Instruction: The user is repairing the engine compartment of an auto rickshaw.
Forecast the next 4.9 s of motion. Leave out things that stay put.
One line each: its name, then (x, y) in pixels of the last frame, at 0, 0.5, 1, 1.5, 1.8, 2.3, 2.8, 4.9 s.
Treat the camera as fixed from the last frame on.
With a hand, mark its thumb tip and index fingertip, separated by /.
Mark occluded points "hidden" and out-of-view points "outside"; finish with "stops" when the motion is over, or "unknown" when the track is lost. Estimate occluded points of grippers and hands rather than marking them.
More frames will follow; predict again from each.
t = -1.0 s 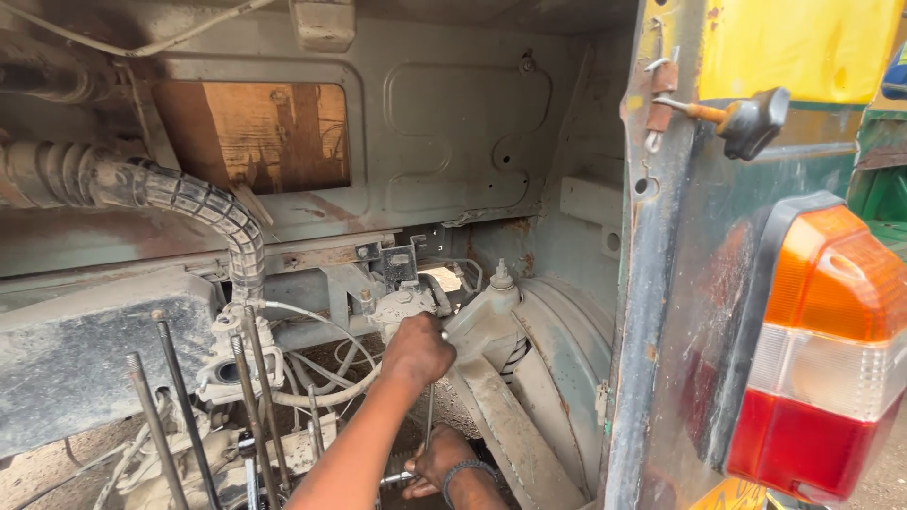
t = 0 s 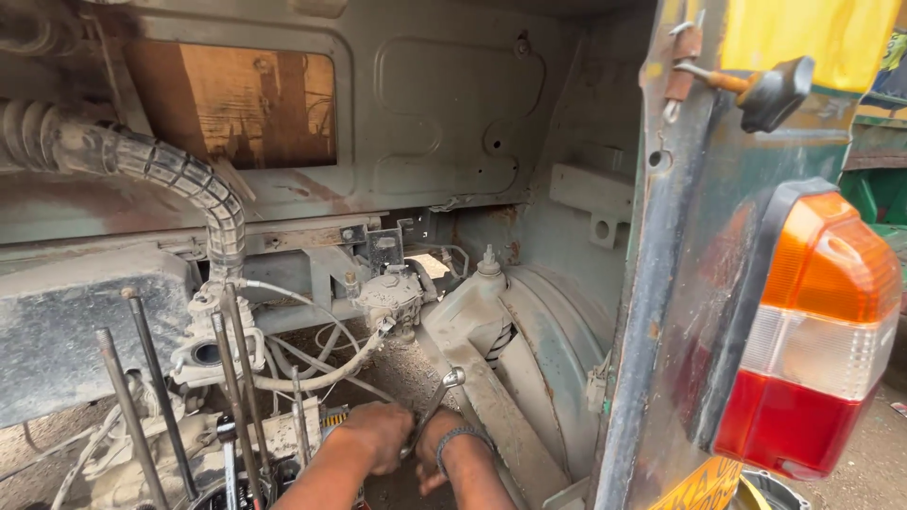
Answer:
long-handled steel socket wrench: (429, 412) (421, 416) (438, 463) (424, 469) (416, 443) (428, 423) (433, 423) (410, 480)
left hand: (378, 462)/(388, 445) (384, 462)/(392, 446) (385, 468)/(394, 446) (385, 445)/(396, 434) (391, 456)/(407, 446) (382, 457)/(383, 446) (384, 456)/(384, 449) (391, 454)/(400, 453)
right hand: (412, 457)/(409, 459) (433, 396)/(415, 411) (422, 452)/(419, 455) (436, 488)/(432, 493) (423, 441)/(426, 451) (431, 407)/(446, 400) (434, 375)/(466, 377) unknown

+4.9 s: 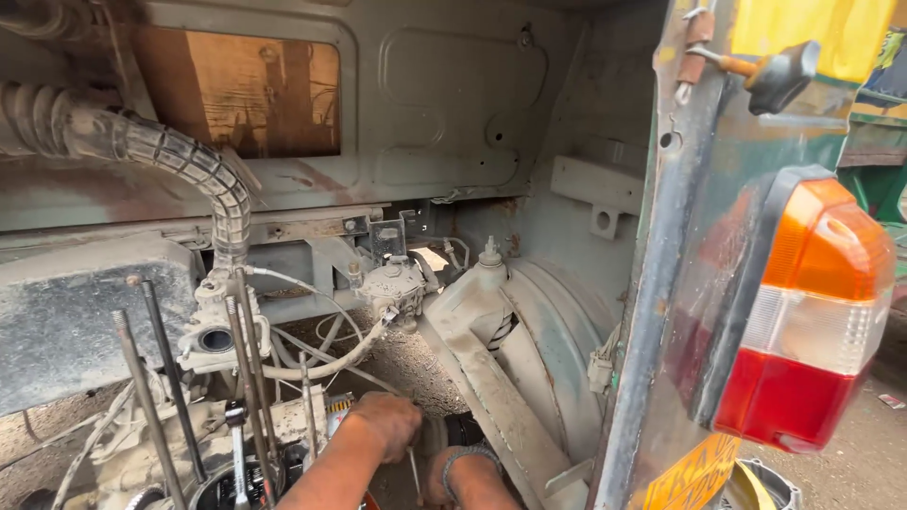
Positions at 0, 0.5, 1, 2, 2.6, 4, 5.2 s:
long-handled steel socket wrench: (414, 472) (417, 464) (411, 432) (400, 375) (413, 438) (433, 439) (408, 361)
left hand: (395, 446)/(403, 444) (393, 444)/(398, 440) (393, 469)/(396, 440) (391, 457)/(390, 432) (390, 452)/(392, 435) (410, 457)/(406, 427) (378, 448)/(389, 424)

